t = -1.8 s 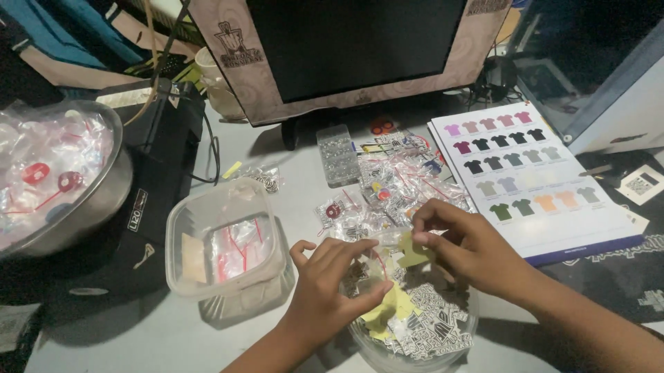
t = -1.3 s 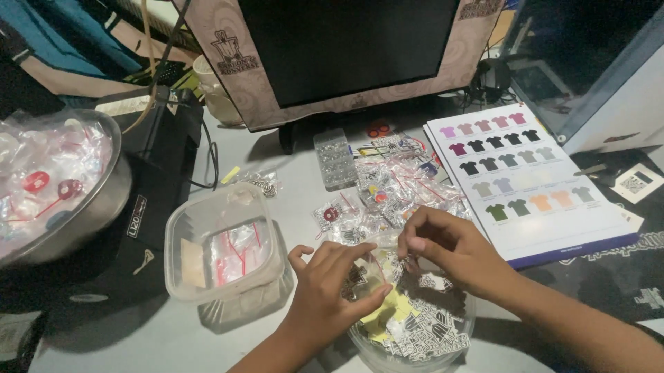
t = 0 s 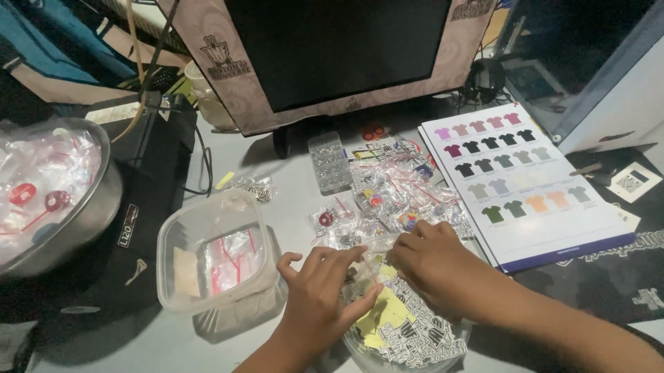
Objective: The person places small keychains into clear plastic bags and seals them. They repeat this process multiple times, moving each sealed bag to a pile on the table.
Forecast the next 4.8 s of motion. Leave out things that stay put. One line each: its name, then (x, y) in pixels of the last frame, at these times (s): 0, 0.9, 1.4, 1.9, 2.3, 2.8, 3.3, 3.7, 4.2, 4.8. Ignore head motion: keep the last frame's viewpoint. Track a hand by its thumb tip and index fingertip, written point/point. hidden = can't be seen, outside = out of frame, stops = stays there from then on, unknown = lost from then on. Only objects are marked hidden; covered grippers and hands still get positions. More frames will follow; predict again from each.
small clear zip bag: (366, 269) (367, 270) (368, 270) (368, 269) (362, 270) (367, 275) (378, 282) (376, 277) (386, 281) (386, 282)
black-and-white logo sticker with yellow backing: hidden hidden hidden (382, 254) (376, 251) (380, 258) (384, 269) (386, 258) (391, 271) (395, 275)
left hand: (380, 289)/(363, 253) (380, 288)/(365, 254) (380, 289)/(365, 255) (379, 291)/(363, 254) (376, 287)/(359, 254) (384, 293)/(367, 260) (393, 295)/(377, 268) (388, 292)/(371, 260) (397, 293)/(381, 266) (399, 302)/(387, 263)
right hand: (398, 270)/(389, 267) (398, 268)/(410, 281) (393, 265)/(374, 254) (401, 256)/(384, 249) (391, 271)/(378, 263) (385, 280)/(383, 228) (381, 284)/(383, 281) (381, 278)/(388, 282) (381, 286)/(395, 280) (381, 287)/(388, 281)

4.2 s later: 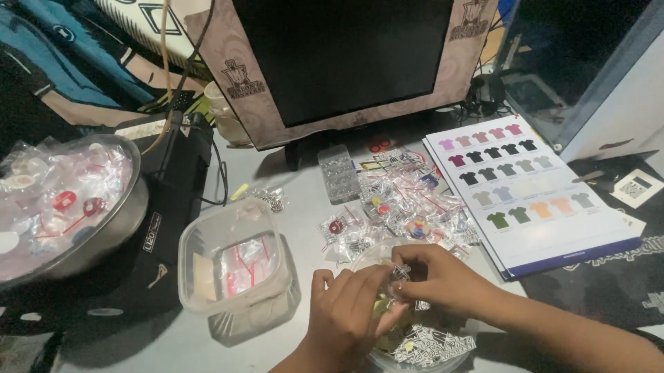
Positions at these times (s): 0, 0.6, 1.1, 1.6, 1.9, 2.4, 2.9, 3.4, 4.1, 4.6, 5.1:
small clear zip bag: (393, 283) (393, 283) (381, 268) (387, 275) (383, 278) (380, 277) (381, 273) (385, 277) (379, 268) (382, 278) (372, 268)
black-and-white logo sticker with yellow backing: (398, 275) (402, 277) (387, 268) (388, 275) (384, 277) (380, 277) (381, 273) (385, 277) (378, 271) (374, 280) (361, 274)
left hand: (404, 293)/(388, 267) (406, 302)/(394, 264) (370, 274)/(366, 249) (374, 276)/(374, 274) (367, 271)/(363, 271) (368, 270)/(364, 266) (369, 271)/(367, 265) (375, 277)/(372, 269) (367, 269)/(363, 263) (398, 298)/(382, 260) (387, 288)/(369, 252)
right hand: (389, 289)/(402, 283) (389, 289)/(395, 284) (394, 271)/(396, 269) (398, 282)/(415, 281) (390, 284)/(382, 276) (391, 280)/(391, 282) (396, 282)/(397, 283) (397, 281)/(396, 279) (393, 273)/(388, 275) (394, 277)/(390, 264) (407, 299)/(416, 285)

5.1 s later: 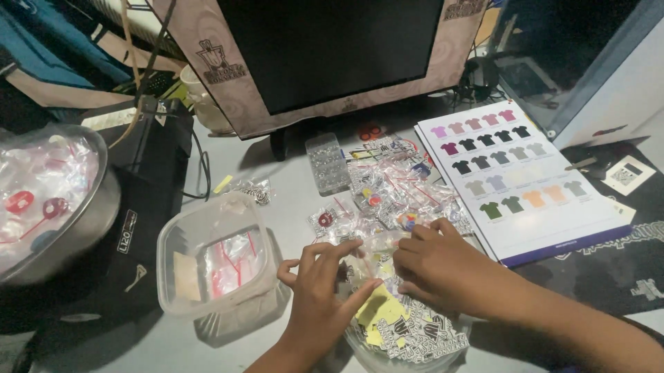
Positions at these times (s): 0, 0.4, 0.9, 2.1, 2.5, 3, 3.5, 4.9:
small clear zip bag: (363, 264) (364, 263) (364, 268) (381, 284) (385, 283) (385, 282) (384, 282) (378, 273)
black-and-white logo sticker with yellow backing: hidden (390, 235) (388, 244) (393, 273) (396, 269) (392, 268) (392, 273) (380, 274)
left hand: (379, 284)/(361, 247) (379, 284)/(359, 245) (381, 286)/(363, 252) (395, 287)/(380, 267) (404, 292)/(384, 264) (399, 293)/(378, 262) (398, 289)/(385, 259) (371, 281)/(371, 267)
right hand: (400, 294)/(409, 279) (408, 232)/(394, 228) (397, 263)/(392, 235) (389, 286)/(410, 285) (387, 281)/(389, 280) (383, 285)/(372, 274) (384, 284)/(378, 287) (389, 270)/(400, 264)

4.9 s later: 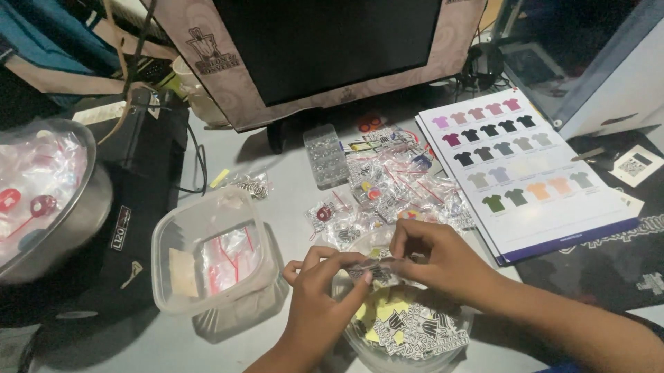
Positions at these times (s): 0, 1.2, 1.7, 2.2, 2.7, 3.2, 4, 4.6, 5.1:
small clear zip bag: (376, 270) (380, 268) (382, 277) (384, 275) (377, 263) (376, 256) hidden hidden hidden
black-and-white logo sticker with yellow backing: (378, 271) (380, 268) (383, 277) (385, 275) (378, 266) (373, 258) hidden hidden hidden
left hand: (369, 278)/(368, 264) (374, 279)/(368, 253) (379, 283)/(375, 263) (380, 286)/(369, 267) (374, 278)/(365, 264) (358, 264)/(352, 265) (333, 255)/(339, 246) (327, 234)/(347, 212) (307, 283)/(322, 241)
right hand: (387, 268)/(399, 262) (392, 273)/(384, 276) (392, 287)/(393, 283) (400, 283)/(393, 284) (391, 266)/(398, 266) (396, 234)/(395, 254) (416, 185)/(422, 155) (406, 193)/(400, 164) (439, 171)/(435, 141)

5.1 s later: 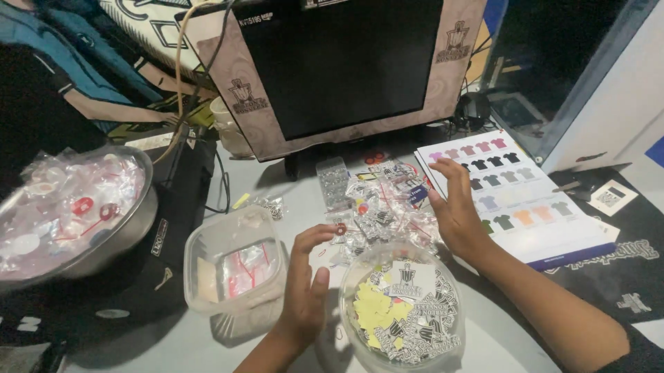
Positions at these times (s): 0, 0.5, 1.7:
left hand: (323, 267)/(335, 239) (269, 233)/(265, 221) (247, 242)/(249, 233)
right hand: (431, 189)/(429, 166) (433, 192)/(437, 174) (420, 199)/(425, 179)

